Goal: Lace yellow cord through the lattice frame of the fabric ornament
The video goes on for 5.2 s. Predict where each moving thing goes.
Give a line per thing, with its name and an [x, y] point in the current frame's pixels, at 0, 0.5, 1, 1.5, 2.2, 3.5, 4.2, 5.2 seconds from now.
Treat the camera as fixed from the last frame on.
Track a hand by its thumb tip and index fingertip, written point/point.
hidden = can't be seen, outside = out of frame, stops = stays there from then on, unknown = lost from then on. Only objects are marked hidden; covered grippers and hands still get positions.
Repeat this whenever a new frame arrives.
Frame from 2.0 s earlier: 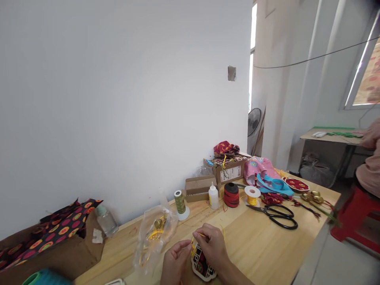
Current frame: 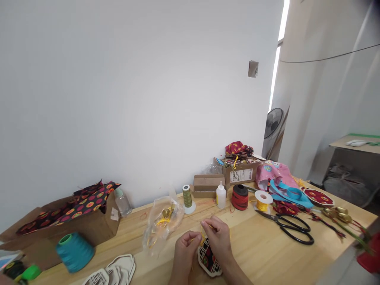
yellow cord: [202, 237] [198, 235] [194, 235] [194, 235] [190, 232] [195, 238] [194, 239] [195, 235]
fabric ornament with wooden lattice frame: [210, 256] [209, 262] [209, 265] [208, 266] [208, 265] stops
left hand: [203, 235]/[203, 237] [198, 238]/[196, 241] [195, 234]/[196, 242] [194, 237]/[195, 235] [190, 235]/[189, 230] [191, 236]/[190, 235] [193, 237]/[193, 240] [193, 238]/[193, 236]
right hand: [203, 221]/[200, 230] [203, 223]/[195, 234] [194, 239]/[189, 232] [197, 237]/[191, 237] [194, 233]/[189, 235] [202, 228]/[208, 230] [196, 237]/[193, 238] [195, 233]/[195, 244]

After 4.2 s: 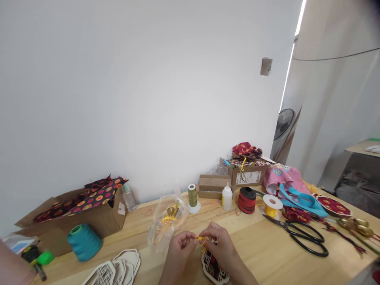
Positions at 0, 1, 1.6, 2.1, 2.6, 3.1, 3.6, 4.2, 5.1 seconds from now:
yellow cord: [200, 239] [200, 235] [201, 237] [198, 236] [193, 232] [192, 233] [189, 238] [200, 247] [197, 242]
fabric ornament with wooden lattice frame: [216, 264] [215, 265] [216, 265] [216, 262] [212, 255] [210, 256] [211, 263] [215, 267] [215, 265]
left hand: [199, 237]/[198, 240] [198, 238]/[199, 236] [199, 239]/[200, 240] [197, 236]/[198, 238] [195, 232]/[197, 236] [194, 233]/[195, 235] [197, 236]/[196, 240] [200, 247]/[200, 244] [197, 241]/[196, 246]
right hand: [201, 237]/[199, 238] [201, 234]/[201, 244] [202, 236]/[200, 237] [199, 231]/[199, 235] [196, 228]/[195, 232] [194, 230]/[193, 234] [193, 235]/[189, 240] [204, 219]/[203, 223] [201, 241]/[198, 246]

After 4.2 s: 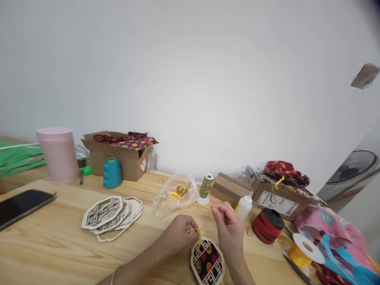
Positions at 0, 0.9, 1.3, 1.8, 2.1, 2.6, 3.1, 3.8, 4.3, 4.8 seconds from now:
yellow cord: [198, 232] [196, 227] [199, 227] [198, 223] [197, 218] stops
fabric ornament with wooden lattice frame: [207, 262] [207, 260] [208, 261] [206, 260] [205, 255] [204, 254] [203, 252] [203, 250] [202, 251] [201, 253]
left hand: [197, 234]/[198, 232] [197, 226]/[193, 229] [199, 224]/[194, 229] [199, 217]/[195, 224] [198, 215]/[196, 221] [197, 214]/[194, 220] [195, 211]/[195, 220] [198, 212]/[190, 226] [199, 217]/[200, 216] [197, 216]/[199, 222]
right hand: [215, 207]/[211, 210] [200, 228]/[195, 230] [199, 222]/[196, 226] [199, 217]/[197, 220] [198, 212]/[197, 216] [199, 210]/[198, 214] [201, 210]/[199, 213] [204, 209]/[202, 210] [200, 211]/[199, 214] [202, 211]/[201, 214]

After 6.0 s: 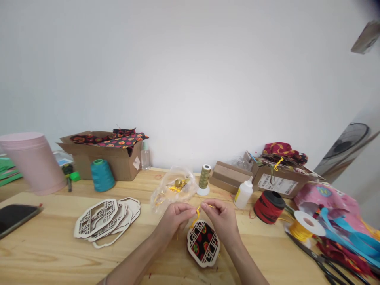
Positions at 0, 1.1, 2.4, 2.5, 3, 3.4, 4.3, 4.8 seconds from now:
fabric ornament with wooden lattice frame: [203, 243] [203, 242] [202, 244] [202, 244] [203, 243] [214, 248] stops
left hand: [197, 209]/[198, 215] [197, 208]/[195, 209] [195, 208]/[194, 210] [194, 207]/[194, 209] [192, 203]/[192, 211] [196, 207]/[195, 214] [199, 210]/[201, 211] [199, 210]/[200, 209]
right hand: [202, 204]/[200, 206] [202, 204]/[198, 209] [222, 193]/[221, 196] [234, 188]/[232, 187] [191, 215]/[187, 217] [195, 213]/[194, 211] [208, 200]/[205, 208] [207, 200]/[206, 208]

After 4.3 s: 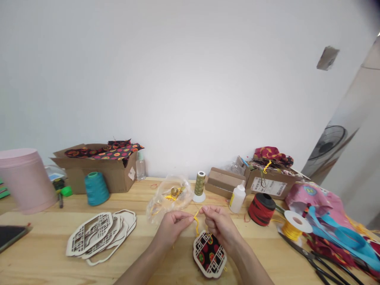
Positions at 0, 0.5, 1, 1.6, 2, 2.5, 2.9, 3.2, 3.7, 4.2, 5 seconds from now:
fabric ornament with wooden lattice frame: [210, 254] [208, 256] [207, 256] [203, 251] stops
left hand: [194, 217]/[197, 218] [194, 216]/[196, 216] [194, 218]/[196, 219] [192, 216]/[195, 216] [190, 216]/[193, 226] [190, 212]/[190, 226] [192, 216]/[197, 214] [189, 214]/[192, 210] [189, 213]/[189, 204] [191, 218]/[192, 209] [195, 220]/[196, 221]
right hand: [203, 206]/[200, 214] [202, 206]/[202, 214] [204, 206]/[203, 212] [203, 213]/[195, 207] [188, 220]/[185, 210] [194, 218]/[188, 213] [195, 217]/[190, 218] [195, 217]/[190, 220] [194, 215]/[187, 216] [198, 219]/[195, 224] [205, 206]/[205, 211]

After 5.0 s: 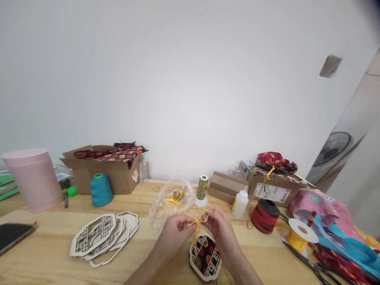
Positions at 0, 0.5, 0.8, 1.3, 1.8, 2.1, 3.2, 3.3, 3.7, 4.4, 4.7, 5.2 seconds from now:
left hand: [197, 224]/[199, 226] [199, 224]/[198, 226] [196, 223]/[195, 225] [196, 221]/[195, 223] [196, 224]/[196, 227] [195, 222]/[194, 227] [193, 215]/[198, 221] [194, 217]/[199, 217] [195, 218]/[199, 222] [196, 217]/[201, 215] [196, 218]/[201, 215] [197, 224]/[202, 221]
right hand: [208, 211]/[208, 216] [208, 208]/[208, 214] [203, 215]/[204, 219] [211, 206]/[211, 210] [198, 219]/[196, 214] [192, 227]/[188, 223] [200, 215]/[195, 220] [200, 215]/[196, 220] [199, 215]/[197, 222] [201, 213]/[198, 220] [203, 210]/[201, 217] [200, 215]/[197, 221]

